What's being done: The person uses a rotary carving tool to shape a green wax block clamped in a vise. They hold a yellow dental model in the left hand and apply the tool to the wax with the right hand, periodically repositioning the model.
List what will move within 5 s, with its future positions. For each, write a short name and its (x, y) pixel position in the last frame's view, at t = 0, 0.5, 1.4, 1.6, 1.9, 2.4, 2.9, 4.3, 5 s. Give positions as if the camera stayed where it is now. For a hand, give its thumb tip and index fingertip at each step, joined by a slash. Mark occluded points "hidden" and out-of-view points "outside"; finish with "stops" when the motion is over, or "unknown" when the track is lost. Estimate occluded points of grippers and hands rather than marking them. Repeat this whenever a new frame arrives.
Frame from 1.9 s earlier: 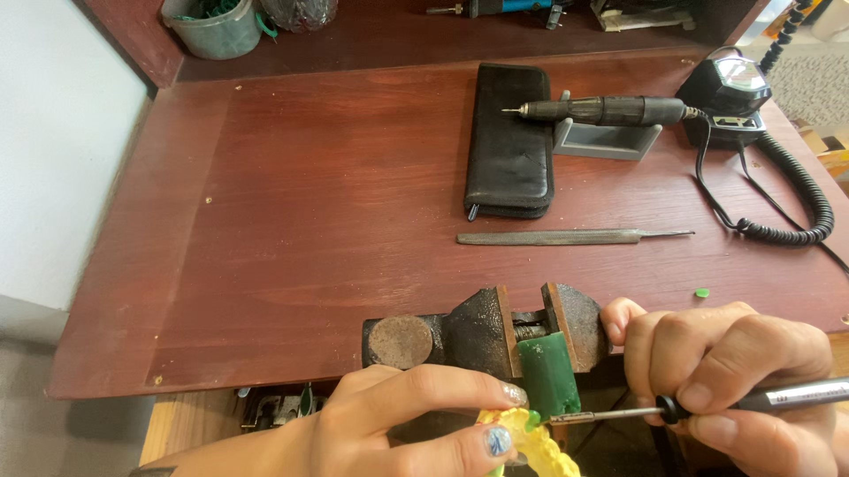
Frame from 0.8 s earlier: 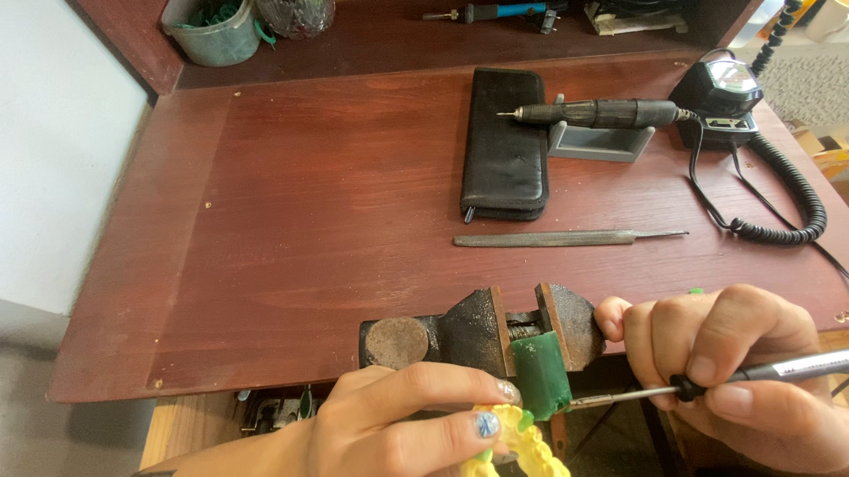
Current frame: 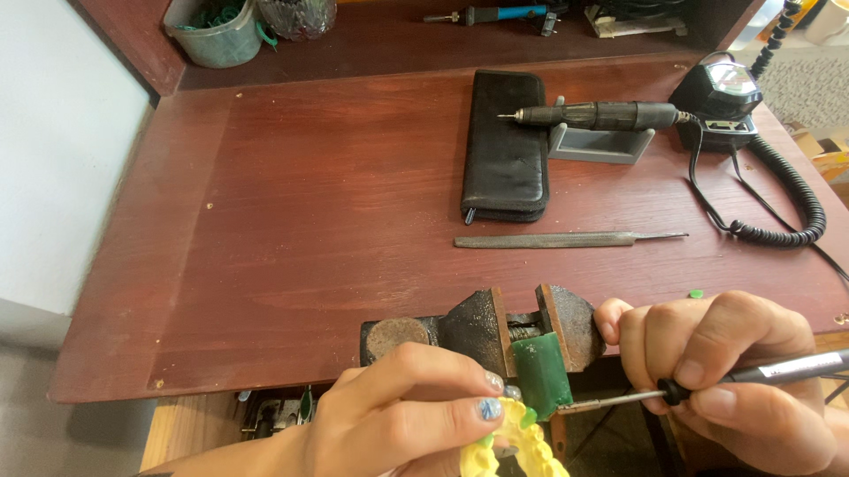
pen-shaped wax carving tool: (740, 378) (742, 378) (735, 399) (732, 399) (734, 397) (734, 398) (734, 396) (738, 390) (736, 390)
right hand: (712, 398)/(700, 383) (717, 398)/(702, 388) (699, 419)/(689, 402) (701, 427)/(689, 405) (705, 421)/(691, 405) (702, 427)/(690, 410) (708, 421)/(695, 404) stops

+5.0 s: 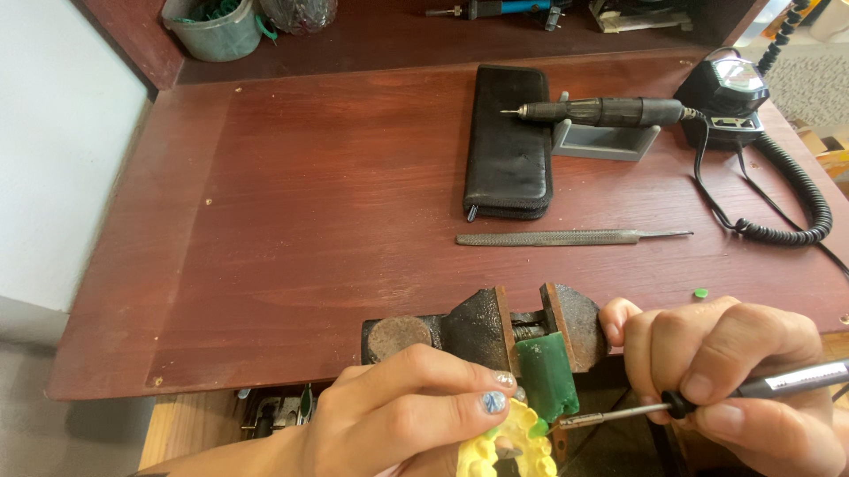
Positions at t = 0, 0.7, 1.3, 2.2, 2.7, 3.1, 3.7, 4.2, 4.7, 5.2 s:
yellow dental model: (513, 436) (515, 437) (514, 437) (520, 438) (519, 437) (519, 439) (519, 439) (519, 438) (519, 438) (532, 449)
pen-shaped wax carving tool: (748, 390) (751, 385) (753, 377) (760, 370) (758, 370) (756, 371) (756, 369) (756, 368) (749, 362) (771, 356)
right hand: (720, 415)/(702, 398) (723, 409)/(710, 393) (729, 404)/(713, 392) (736, 392)/(721, 381) (730, 389)/(716, 379) (736, 389)/(717, 379) (732, 389)/(717, 379) (732, 389)/(717, 379) (716, 377)/(703, 368) (716, 374)/(704, 366)

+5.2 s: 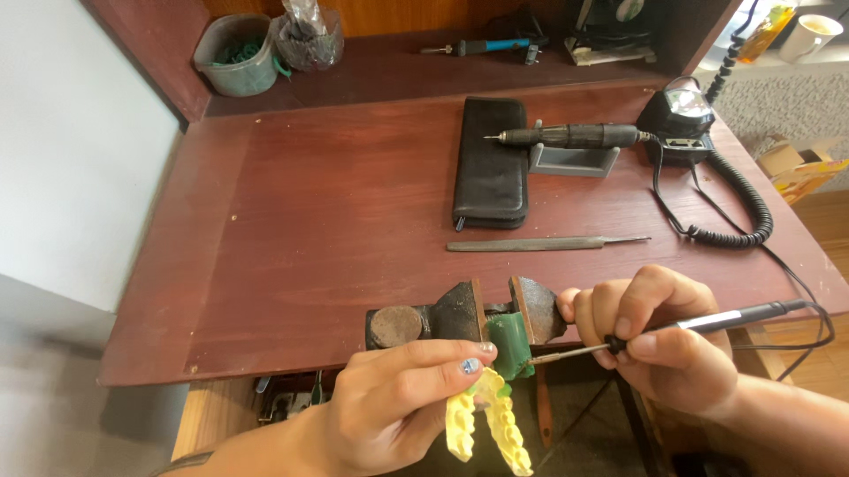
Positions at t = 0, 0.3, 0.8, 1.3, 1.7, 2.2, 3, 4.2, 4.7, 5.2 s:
yellow dental model: (494, 408) (508, 418) (510, 423) (503, 415) (500, 409) (497, 404) stops
pen-shaped wax carving tool: (678, 327) (690, 334) (690, 328) (671, 344) (668, 341) (664, 343) (659, 341) stops
left hand: (461, 389)/(472, 371) (467, 397)/(479, 374) (481, 406)/(493, 391) (484, 398)/(486, 384) (481, 398)/(481, 372) (473, 390)/(480, 372) stops
right hand: (637, 344)/(631, 339) (649, 350)/(640, 344) (650, 346)/(643, 340) (639, 365)/(633, 354) (640, 368)/(634, 357) (639, 367)/(634, 360) (639, 365)/(633, 354) (640, 367)/(634, 356) (635, 366)/(629, 354) (644, 362)/(635, 351)

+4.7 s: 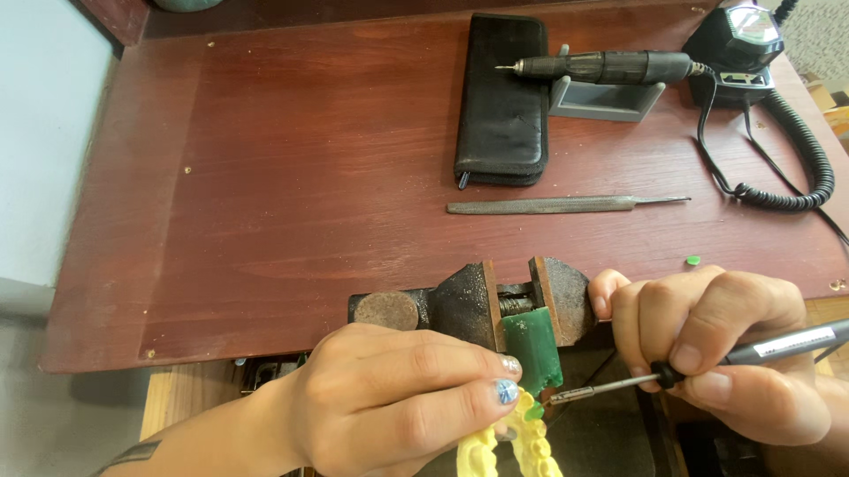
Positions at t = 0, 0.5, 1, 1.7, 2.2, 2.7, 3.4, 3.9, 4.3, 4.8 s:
pen-shaped wax carving tool: (735, 356) (738, 355) (739, 361) (742, 360) (742, 358) (753, 340) (743, 344) stops
left hand: (495, 412)/(499, 392) (492, 407)/(496, 392) (494, 409)/(499, 394) (500, 412)/(500, 393) (496, 416)/(500, 395) (494, 409)/(504, 394) (478, 388)/(511, 394) (487, 393)/(509, 384) (488, 392)/(506, 384) (476, 396)/(493, 394)
right hand: (700, 388)/(692, 372) (714, 386)/(701, 370) (707, 391)/(700, 380) (708, 386)/(702, 374) (709, 388)/(697, 372) (721, 359)/(712, 348) (709, 364)/(700, 354) stops

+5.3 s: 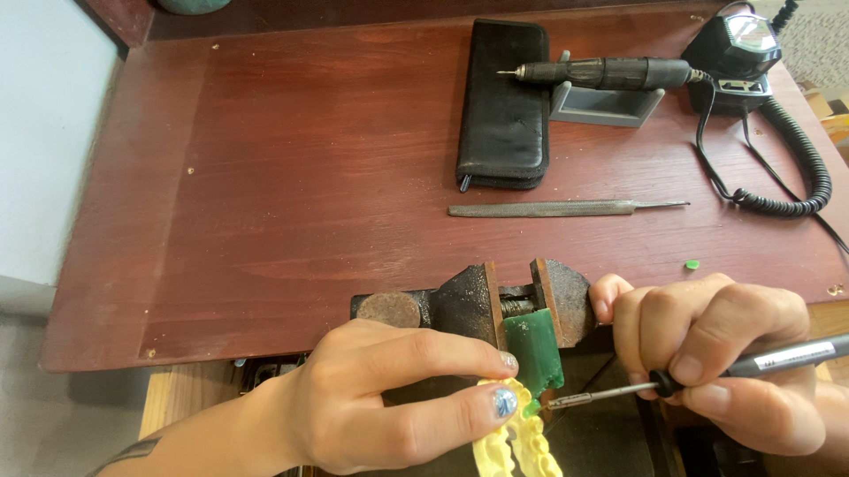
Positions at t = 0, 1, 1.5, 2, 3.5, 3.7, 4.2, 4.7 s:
pen-shaped wax carving tool: (738, 368) (734, 371) (735, 367) (736, 368) (735, 367) (736, 361) (748, 346) (745, 352)
left hand: (478, 413)/(493, 404) (482, 411)/(498, 398) (475, 417)/(494, 401) (479, 418)/(494, 404) (480, 419)/(491, 411) (478, 423)/(494, 408) (486, 400)/(492, 424) (488, 436)/(501, 418)
right hand: (705, 392)/(697, 376) (701, 397)/(692, 381) (702, 394)/(693, 379) (699, 394)/(689, 379) (704, 392)/(691, 376) (706, 395)/(698, 379) (723, 377)/(709, 366) (718, 371)/(704, 361)

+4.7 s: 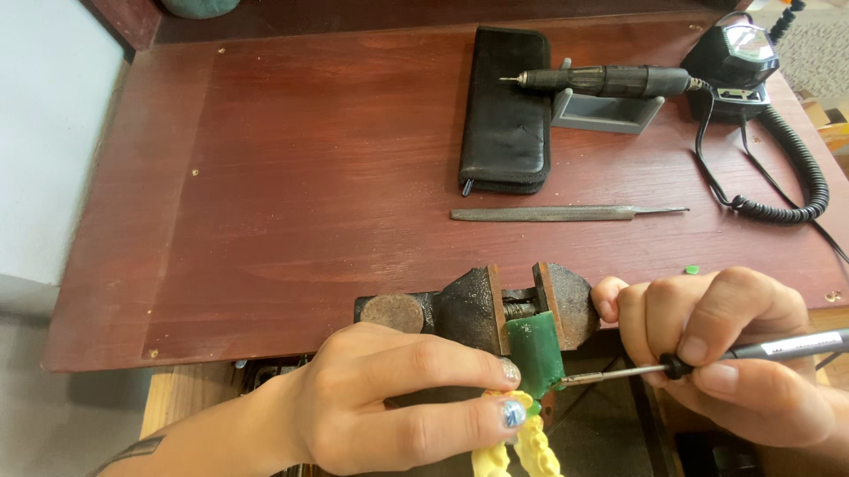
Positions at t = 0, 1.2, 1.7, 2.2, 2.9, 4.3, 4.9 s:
pen-shaped wax carving tool: (743, 354) (739, 352) (739, 351) (740, 351) (741, 352) (748, 354) (732, 377)
right hand: (716, 372)/(703, 362) (709, 372)/(699, 362) (713, 372)/(699, 362) (711, 372)/(702, 362) (710, 370)/(700, 360) (725, 375)/(716, 364) (701, 399)/(693, 383)

